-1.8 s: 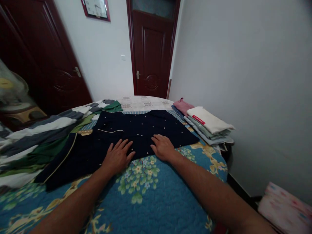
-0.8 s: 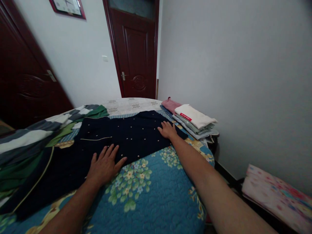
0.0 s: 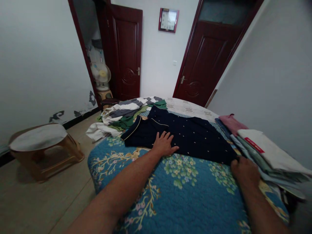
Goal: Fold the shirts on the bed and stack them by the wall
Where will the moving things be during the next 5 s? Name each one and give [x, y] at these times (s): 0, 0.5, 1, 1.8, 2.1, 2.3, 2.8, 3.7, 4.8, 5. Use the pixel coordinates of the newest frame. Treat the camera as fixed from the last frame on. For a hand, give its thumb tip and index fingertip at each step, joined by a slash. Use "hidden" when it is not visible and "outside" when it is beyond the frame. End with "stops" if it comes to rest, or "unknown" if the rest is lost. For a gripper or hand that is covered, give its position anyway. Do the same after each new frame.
left hand: [179, 147]/[174, 136] [143, 125]/[137, 124] unknown
right hand: [234, 160]/[235, 157] [248, 167]/[245, 166] [243, 163]/[240, 162] [241, 160]/[240, 158] [202, 141]/[198, 139] [179, 130]/[178, 126] [169, 126]/[168, 125] [169, 128]/[171, 123] [203, 124]/[205, 123] [204, 123]/[205, 119]

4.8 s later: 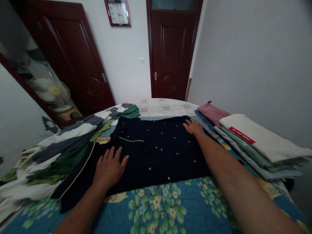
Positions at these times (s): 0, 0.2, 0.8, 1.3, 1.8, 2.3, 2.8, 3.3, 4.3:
navy dotted shirt with gold piping: [154, 150] [154, 150] [155, 152] [155, 152] [154, 150] [156, 161] [156, 164] [156, 163] [156, 161]
left hand: [127, 157]/[120, 148] [128, 158]/[121, 149] [124, 127]/[118, 126] [129, 121]/[127, 121] [121, 118]/[121, 114] [113, 143]/[117, 135] [86, 161]/[92, 157] [90, 151]/[93, 148] [110, 151]/[109, 148]
right hand: [184, 123]/[187, 120] [185, 121]/[186, 116] [183, 124]/[175, 119] [184, 122]/[185, 119] [193, 120]/[193, 118] [211, 137]/[207, 133] [216, 148]/[212, 145] [218, 149]/[215, 145] [220, 149]/[217, 144]

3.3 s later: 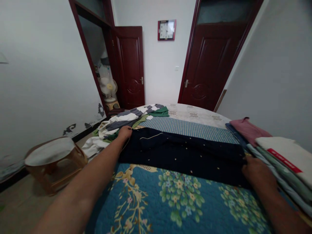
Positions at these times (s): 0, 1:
left hand: [133, 132]/[134, 131] [147, 135]/[146, 133]

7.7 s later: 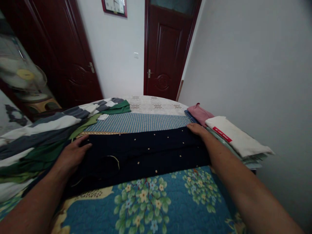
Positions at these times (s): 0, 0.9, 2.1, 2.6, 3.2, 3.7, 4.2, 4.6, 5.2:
navy dotted shirt with gold piping: [139, 155] [141, 155] [142, 160] [138, 162] [138, 162] [139, 161] [140, 162] [140, 160] [142, 157]
left hand: [93, 142]/[89, 135] [93, 145]/[91, 135] [92, 158]/[83, 151] [88, 153]/[91, 149] [99, 160]/[102, 148] [99, 165]/[103, 145] [95, 160]/[93, 141] [94, 155]/[92, 145] [96, 139]/[94, 135]
right hand: [188, 126]/[186, 127] [184, 129]/[184, 124] [138, 170]/[131, 157] [126, 164]/[124, 160] [129, 164]/[125, 159] [128, 163]/[127, 159] [135, 163]/[129, 156] [132, 171]/[127, 169] [133, 168]/[127, 166]

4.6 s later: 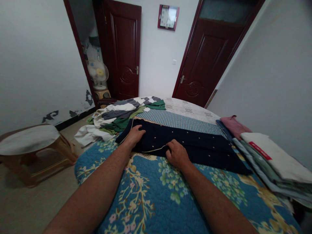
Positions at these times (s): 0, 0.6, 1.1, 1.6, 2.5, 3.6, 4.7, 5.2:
left hand: [145, 131]/[143, 125] [145, 122]/[143, 119] [142, 121]/[144, 117] [158, 145]/[154, 132] [155, 143]/[149, 130] [158, 145]/[150, 131] stops
right hand: [169, 150]/[165, 147] [170, 148]/[166, 146] [168, 147]/[166, 141] [173, 141]/[170, 139] [197, 137]/[200, 134] [177, 133]/[174, 128] [159, 131]/[165, 127] [162, 135]/[168, 129]

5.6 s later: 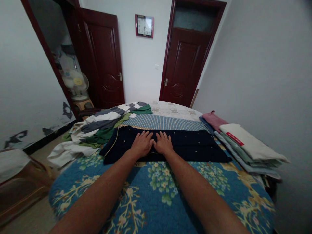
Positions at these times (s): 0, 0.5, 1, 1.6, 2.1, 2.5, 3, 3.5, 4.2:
left hand: [153, 141]/[152, 135] [142, 134]/[135, 129] [144, 134]/[135, 129] [144, 133]/[135, 129] [144, 133]/[135, 128] [143, 133]/[136, 129] [162, 153]/[156, 141] [148, 146]/[144, 138] [149, 145]/[144, 137]
right hand: [152, 140]/[157, 134] [150, 140]/[157, 133] [167, 135]/[171, 131] [201, 133]/[204, 134] [166, 147]/[167, 139] [199, 145]/[203, 140] [212, 146]/[215, 146] [215, 143]/[219, 147] [214, 143]/[214, 143]

